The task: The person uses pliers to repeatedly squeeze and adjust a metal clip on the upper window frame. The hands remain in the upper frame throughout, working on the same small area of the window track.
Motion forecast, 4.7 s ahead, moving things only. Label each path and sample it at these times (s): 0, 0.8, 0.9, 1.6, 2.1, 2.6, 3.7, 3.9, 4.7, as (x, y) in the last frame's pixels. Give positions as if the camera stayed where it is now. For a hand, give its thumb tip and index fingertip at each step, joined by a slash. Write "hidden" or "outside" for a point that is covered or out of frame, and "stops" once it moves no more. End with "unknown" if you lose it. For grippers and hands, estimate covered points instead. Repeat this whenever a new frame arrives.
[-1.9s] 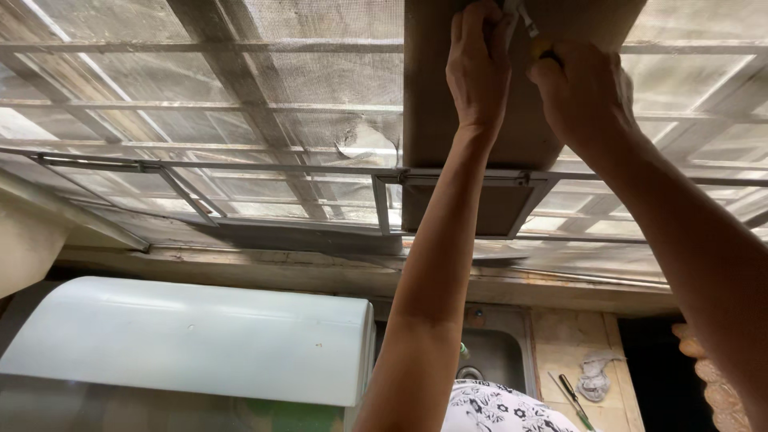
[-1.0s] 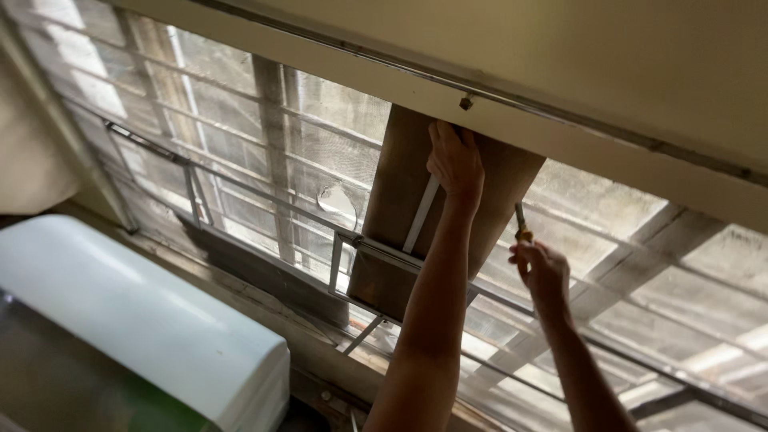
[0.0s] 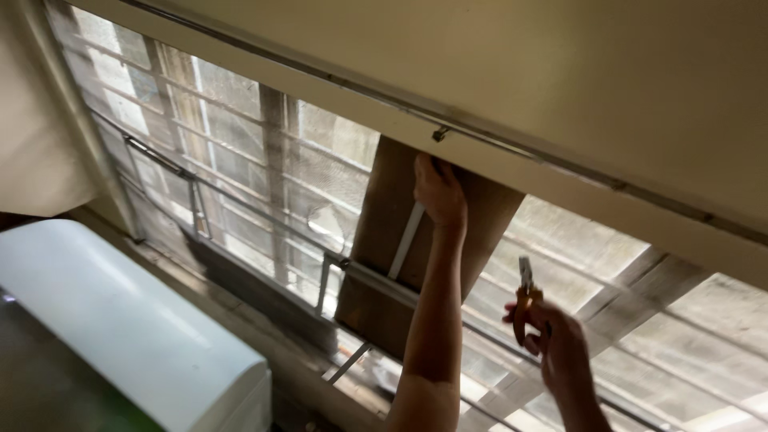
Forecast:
yellow and black pliers: (527, 294) (433, 196) (431, 192) (436, 185) (446, 201) (421, 196) (420, 192) (420, 191) (444, 220)
long thin gray metal strip: (406, 241) (454, 184) (459, 186) (410, 271) (401, 265) (401, 268) (411, 281) stops
left hand: (441, 154)/(433, 149) (413, 226)/(426, 219) (415, 231)/(426, 222) (428, 226)/(441, 214) (461, 247)/(450, 220) (418, 248)/(427, 219) (448, 236)/(447, 222) (448, 247)/(446, 228) (473, 254)/(474, 231)
right hand: (539, 305)/(519, 309) (452, 210)/(434, 224) (448, 207)/(432, 223) (450, 203)/(433, 219) (464, 210)/(455, 221) (435, 212)/(420, 224) (429, 205)/(410, 213) (428, 205)/(410, 210) (449, 227)/(440, 230)

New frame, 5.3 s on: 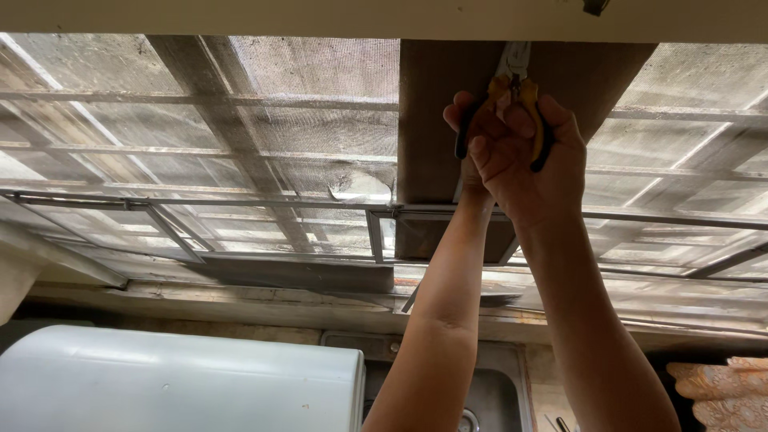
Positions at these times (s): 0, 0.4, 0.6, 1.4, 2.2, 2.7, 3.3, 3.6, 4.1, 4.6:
yellow and black pliers: (514, 89) (516, 84) (521, 84) (543, 69) (515, 85) (510, 86) (506, 92) (512, 85) (509, 86) (519, 96)
left hand: (472, 125)/(492, 102) (480, 117)/(494, 108) (473, 119)/(480, 111) (527, 131)/(514, 98) (469, 124)/(490, 114) (461, 131)/(476, 120) (452, 142)/(480, 126) (467, 144)/(484, 122) (460, 124)/(488, 112) (519, 135)/(503, 116)
right hand: (550, 97)/(520, 123) (554, 90)/(524, 113) (551, 89)/(534, 109) (539, 117)/(563, 103) (550, 89)/(539, 136) (546, 92)/(515, 125) (542, 101)/(527, 146) (546, 95)/(528, 138) (544, 99)/(508, 118) (545, 106)/(535, 142)

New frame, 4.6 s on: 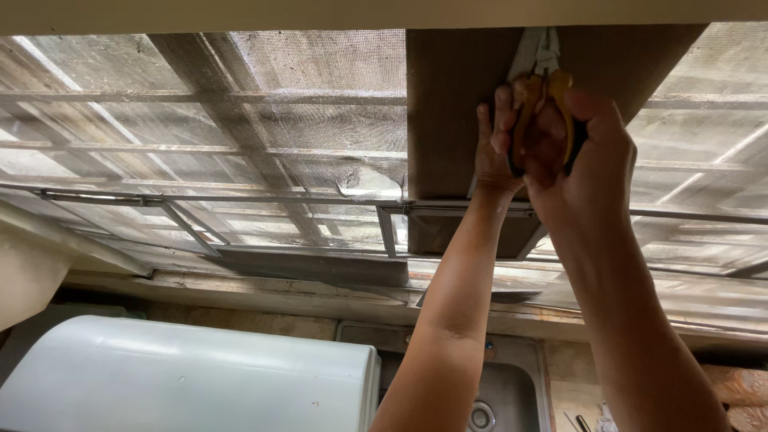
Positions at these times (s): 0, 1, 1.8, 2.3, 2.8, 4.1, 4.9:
yellow and black pliers: (544, 84) (532, 73) (544, 87) (533, 79) (545, 73) (572, 58) (594, 84)
long thin gray metal strip: (472, 188) (471, 187) (475, 186) (472, 187) (474, 187) (530, 35) hidden
left hand: (546, 122)/(528, 102) (534, 121)/(520, 95) (500, 112)/(516, 90) (475, 113)/(498, 98) (526, 114)/(527, 90) (510, 39)/(510, 24) outside
right hand: (574, 95)/(561, 136) (577, 77)/(561, 128) (591, 91)/(573, 138) (576, 83)/(535, 112) (593, 74)/(568, 120) (566, 76)/(587, 65) (600, 93)/(598, 109)

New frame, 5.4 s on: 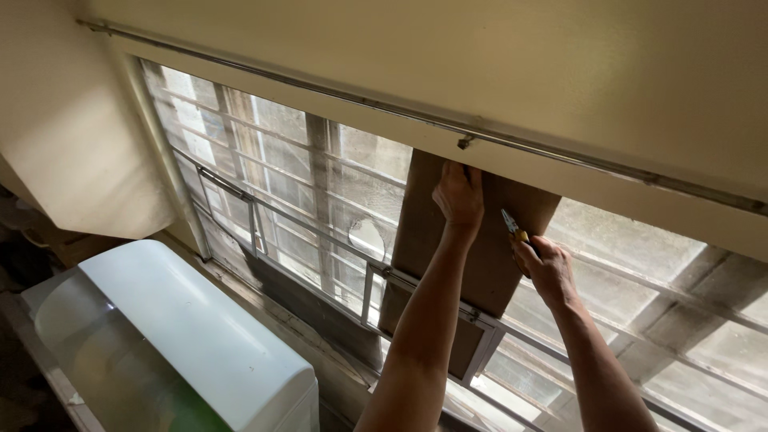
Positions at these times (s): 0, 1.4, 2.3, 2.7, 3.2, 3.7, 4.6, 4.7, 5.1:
yellow and black pliers: (518, 235) (518, 237) (517, 235) (516, 237) (514, 235) (515, 236) (513, 227) (496, 212) (458, 192)
long thin gray metal strip: hidden (447, 253) (449, 250) (449, 252) (448, 246) (448, 241) (467, 182) (465, 181) (476, 177)
left hand: (475, 158)/(465, 159) (471, 162)/(460, 157) (471, 161)/(465, 162) (470, 160)/(463, 160) (472, 161)/(464, 157) (474, 158)/(463, 155) (484, 221)/(462, 192) (480, 220)/(460, 193) (463, 221)/(457, 196)
right hand: (518, 242)/(521, 254) (516, 243)/(521, 258) (516, 240)/(522, 254) (515, 242)/(523, 257) (512, 243)/(520, 252) (513, 243)/(520, 256) (528, 231)/(517, 239) (512, 217)/(500, 228) (475, 200)/(454, 175)

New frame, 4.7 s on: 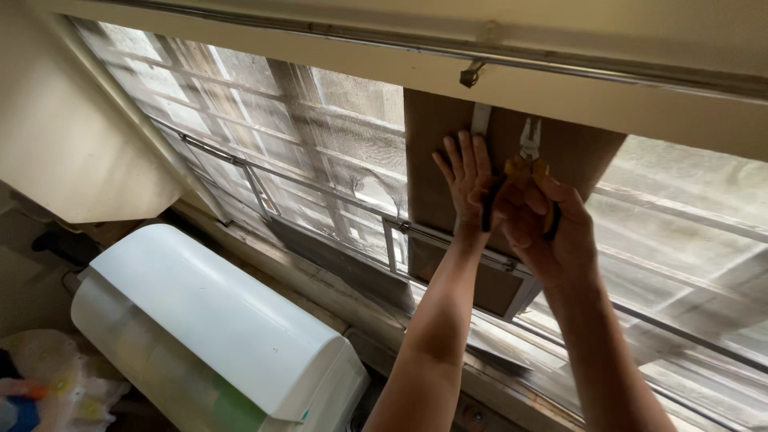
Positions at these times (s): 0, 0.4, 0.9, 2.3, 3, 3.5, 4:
yellow and black pliers: (527, 168) (471, 148) (466, 135) (515, 152) (463, 165) (472, 147) (467, 149)
long thin gray metal strip: (480, 120) (495, 113) (521, 119) (460, 240) (467, 244) (467, 243) (474, 245)
left hand: (503, 168)/(475, 137) (482, 173)/(471, 144) (454, 178)/(463, 156) (542, 203)/(528, 169) (542, 209)/(534, 173) (535, 206)/(522, 175) (546, 208)/(527, 176)
right hand: (550, 172)/(533, 190) (496, 159)/(463, 124) (489, 152)/(458, 173) (507, 182)/(543, 184) (483, 169)/(464, 208) (498, 153)/(475, 191) (494, 149)/(465, 181)

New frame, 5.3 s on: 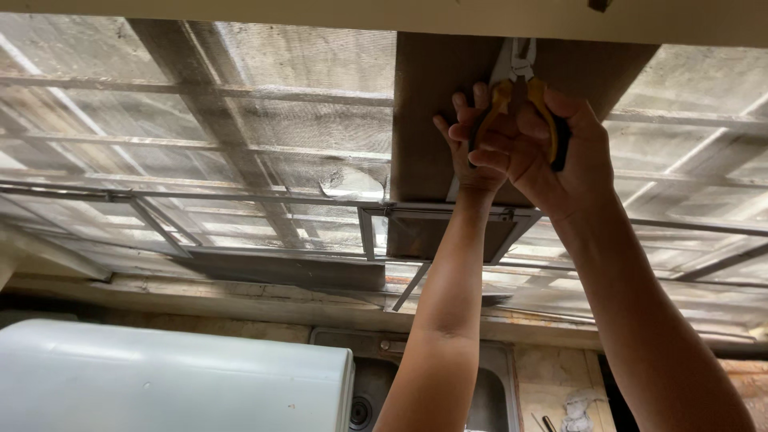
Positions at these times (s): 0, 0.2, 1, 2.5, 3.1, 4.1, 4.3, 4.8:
yellow and black pliers: (520, 91) (521, 79) (507, 96) (530, 127) (536, 54) (511, 124) (502, 93) (514, 82)
left hand: (515, 128)/(495, 93) (518, 131)/(492, 93) (440, 120)/(471, 93) (516, 122)/(491, 94) (520, 120)/(499, 88) (511, 113)/(497, 82) (499, 109)/(488, 86) (508, 128)/(489, 96)
right hand: (554, 83)/(544, 140) (556, 81)/(545, 135) (549, 90)/(515, 130) (517, 99)/(511, 116) (546, 96)/(567, 87) (544, 128)/(527, 166) (539, 100)/(527, 149) (553, 85)/(539, 135)

